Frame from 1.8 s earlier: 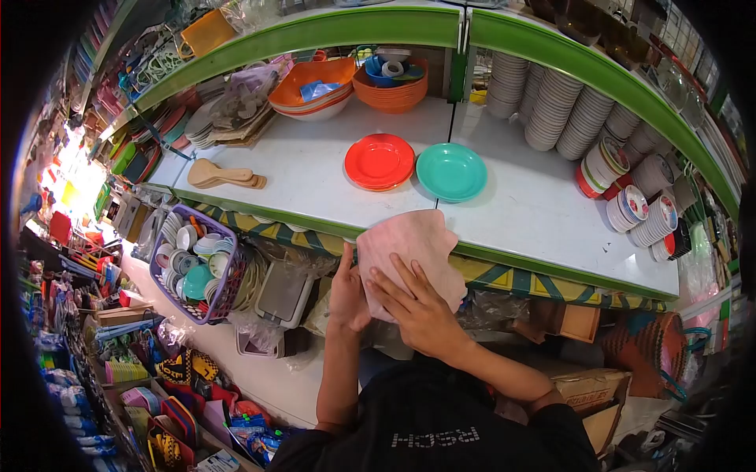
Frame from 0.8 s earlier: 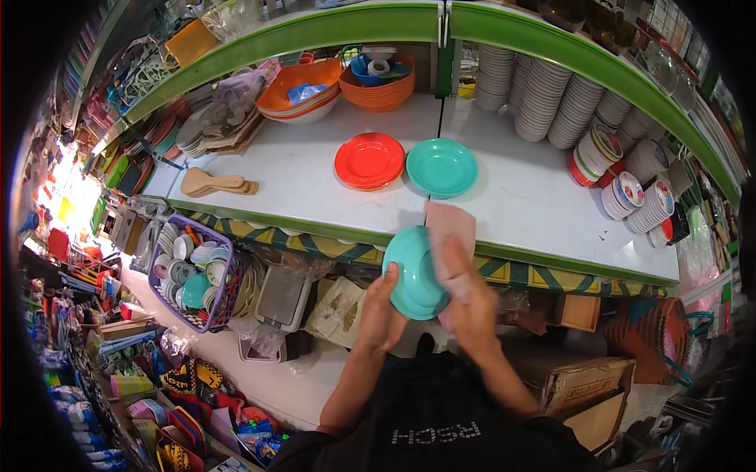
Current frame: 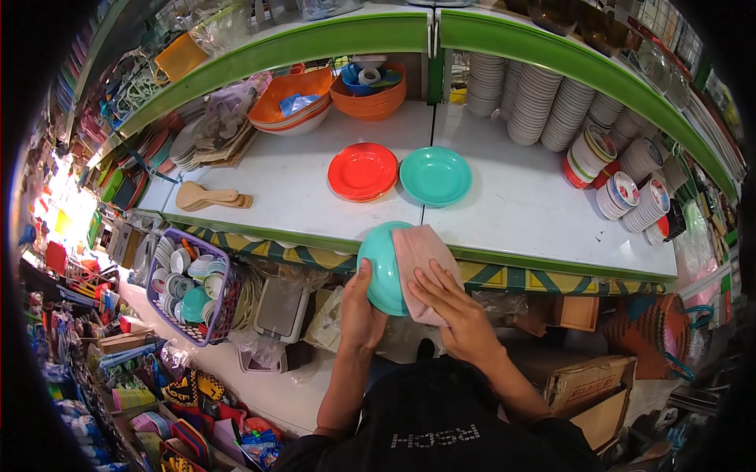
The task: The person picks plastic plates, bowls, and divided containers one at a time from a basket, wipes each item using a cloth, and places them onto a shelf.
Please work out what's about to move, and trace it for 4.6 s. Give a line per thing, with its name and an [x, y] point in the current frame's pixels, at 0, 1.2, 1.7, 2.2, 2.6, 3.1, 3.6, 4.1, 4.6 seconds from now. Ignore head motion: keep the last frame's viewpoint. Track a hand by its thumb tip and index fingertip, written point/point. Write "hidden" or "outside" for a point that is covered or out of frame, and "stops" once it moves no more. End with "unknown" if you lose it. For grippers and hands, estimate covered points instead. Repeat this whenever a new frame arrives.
pink cloth: [425, 268] [507, 232] stops
teal plastic plate: [393, 268] [437, 207] [438, 173] stops
teal plastic plate: [195, 303] [195, 303] [195, 303] [195, 303] [195, 303] [195, 303] [192, 307] [176, 291] [197, 303]
left hand: [362, 259]/[389, 251] [436, 249]/[449, 234] [430, 198]/[439, 186] [420, 211]/[422, 189] [270, 310]/[261, 292] [189, 326]/[179, 322] [186, 312]/[180, 310] [172, 304]/[161, 293] [162, 303]/[170, 285]
right hand: [446, 314]/[414, 282] [489, 231]/[481, 211] [458, 200]/[454, 194] [443, 201]/[435, 191] [286, 290]/[276, 287] [189, 318]/[183, 308] [194, 316]/[183, 296] [175, 296]/[165, 282] [192, 273]/[195, 271]

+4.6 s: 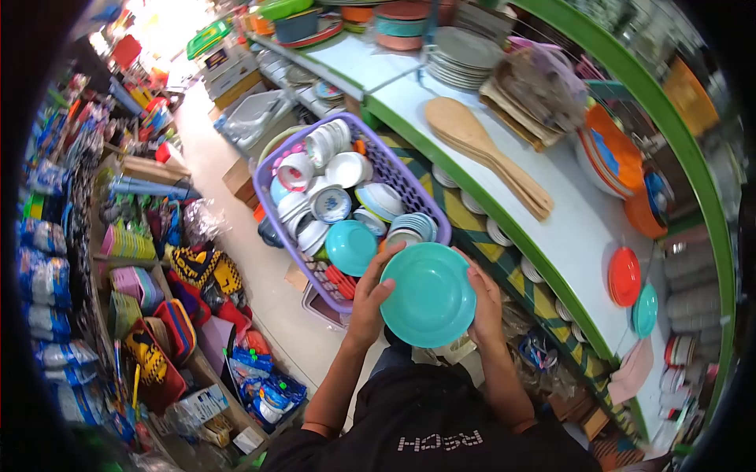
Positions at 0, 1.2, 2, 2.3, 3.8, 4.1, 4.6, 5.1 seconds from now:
pink cloth: [632, 372] [632, 372] [647, 388] [637, 388] [620, 414] [609, 406] [601, 409] [623, 417]
teal plastic plate: [428, 294] [615, 375] [614, 384] [606, 405] [601, 405] [600, 399] [598, 389] [587, 397]
left hand: [391, 281]/[400, 246] [627, 356]/[634, 358] [630, 367]/[634, 369] [627, 383]/[630, 385] [614, 401]/[621, 384] [585, 379]/[585, 374] [614, 374]/[623, 373] [604, 379]/[611, 381]
right hand: [471, 267]/[454, 252] [643, 390]/[651, 386] [652, 400]/[649, 394] [625, 417]/[641, 402] [621, 420]/[620, 416] [598, 424]/[613, 407] [589, 444]/[595, 430] [630, 427]/[634, 418]

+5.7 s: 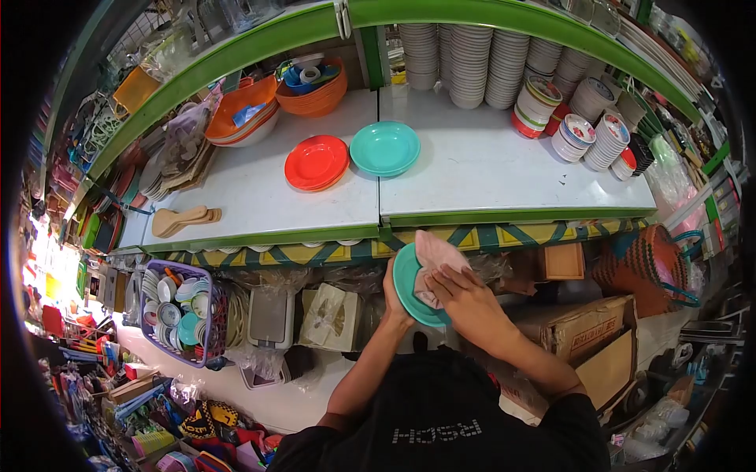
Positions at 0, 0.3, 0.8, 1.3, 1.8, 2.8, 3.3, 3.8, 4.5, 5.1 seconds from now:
pink cloth: [437, 265] [446, 293] [446, 310] [431, 266] [424, 274] [463, 243] [440, 241] [415, 262] [454, 237] [416, 269]
teal plastic plate: [423, 284] [426, 276] [419, 264] [404, 261] [397, 262] [411, 269] [411, 264] [383, 232] [415, 274] hidden
left hand: [392, 254]/[423, 248] [394, 252]/[424, 245] [400, 269]/[415, 229] [370, 264]/[389, 227] [365, 253]/[390, 228] [379, 260]/[393, 250] [378, 262]/[392, 252] [353, 254]/[357, 235] [392, 260]/[414, 248] [339, 243]/[402, 240]
right hand: [451, 303]/[432, 279] [452, 322]/[436, 303] [447, 279]/[435, 276] [414, 300]/[399, 280] [441, 315]/[413, 294] [456, 257]/[450, 239] [444, 270]/[441, 243] [421, 308]/[413, 283] [433, 258]/[422, 229] [440, 314]/[406, 302]

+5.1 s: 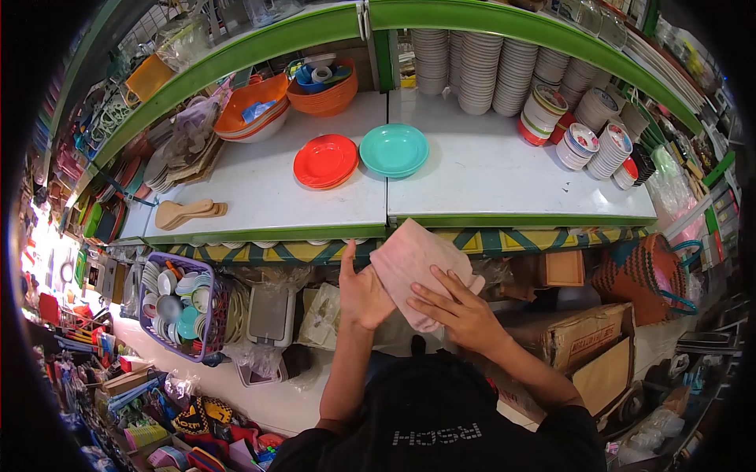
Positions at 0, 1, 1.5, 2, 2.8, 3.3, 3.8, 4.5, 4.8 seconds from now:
pink cloth: [422, 269] [429, 266] [429, 254] [459, 224] [460, 198] stops
teal plastic plate: hidden [413, 278] [410, 274] [392, 246] [400, 175] [394, 148] stops
left hand: [348, 239]/[410, 239] [387, 263]/[408, 260] [386, 260]/[404, 256] [380, 258]/[390, 251] [391, 213]/[405, 195] [393, 178]/[400, 161] [282, 259]/[275, 239] [179, 332]/[175, 335] [179, 327]/[176, 330]
right hand: [444, 314]/[412, 300] [455, 308]/[426, 284] [443, 299]/[423, 265] [482, 192]/[478, 185] [426, 209]/[415, 197] [416, 171]/[408, 162] [308, 235]/[293, 231] [186, 332]/[173, 318] [186, 334]/[173, 316]

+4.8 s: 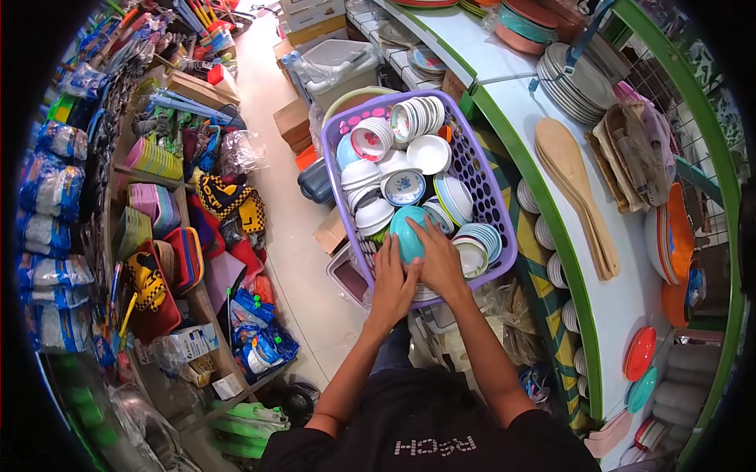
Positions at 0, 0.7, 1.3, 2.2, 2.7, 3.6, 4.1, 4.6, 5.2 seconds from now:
pink cloth: [608, 434] [608, 434] [608, 434] [608, 434] [615, 439] [589, 457] [567, 465] [588, 466] [582, 459]
teal plastic plate: [410, 232] [433, 219] [540, 336] [578, 451] [583, 448] [582, 454] [586, 442] [575, 450] [579, 441]
left hand: [417, 260]/[393, 235] [420, 257]/[397, 227] [539, 343]/[546, 295] [590, 445]/[591, 443] [594, 444]/[597, 439] [596, 451]/[596, 449] [590, 447]/[595, 436] [583, 455]/[592, 441] [589, 440]/[594, 438]
right hand: [404, 260]/[410, 218] [440, 233]/[443, 202] [585, 331]/[588, 309] [621, 447]/[624, 447] [626, 450]/[627, 441] outside/[588, 465] outside/[573, 469] [584, 471]/[598, 461] outside

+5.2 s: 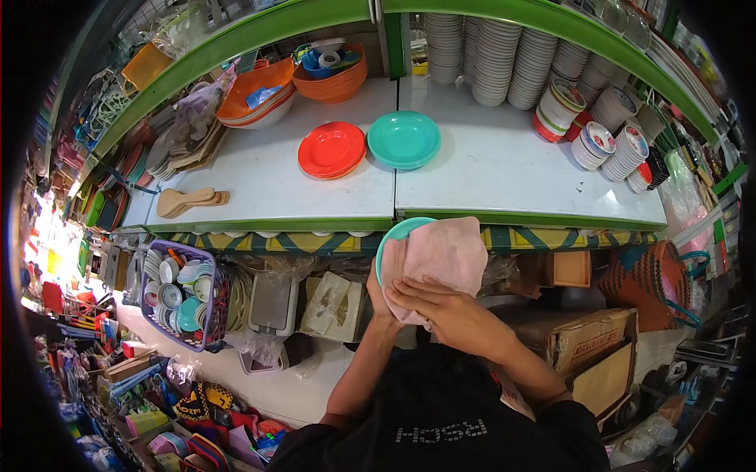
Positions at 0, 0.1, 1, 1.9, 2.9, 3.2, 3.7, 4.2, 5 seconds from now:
pink cloth: [435, 263] [437, 266] [441, 248] [440, 321] [431, 276] [452, 316] [495, 233] [455, 226] [469, 250]
teal plastic plate: [408, 258] [409, 260] [429, 279] [436, 265] [413, 259] [428, 262] [412, 267] [428, 265] [435, 230]
left hand: [376, 252]/[408, 236] [381, 252]/[413, 238] [401, 253]/[432, 246] [407, 254]/[425, 233] [390, 250]/[411, 231] [399, 243]/[402, 228] [390, 259]/[394, 269] [413, 251]/[426, 250] [401, 245]/[405, 224]
right hand: [428, 319]/[392, 291] [440, 322]/[404, 300] [448, 294]/[423, 265] [438, 296]/[432, 285] [429, 319]/[409, 292] [457, 297]/[452, 274] [489, 264]/[483, 234] [463, 268]/[457, 237] [469, 290]/[475, 253]

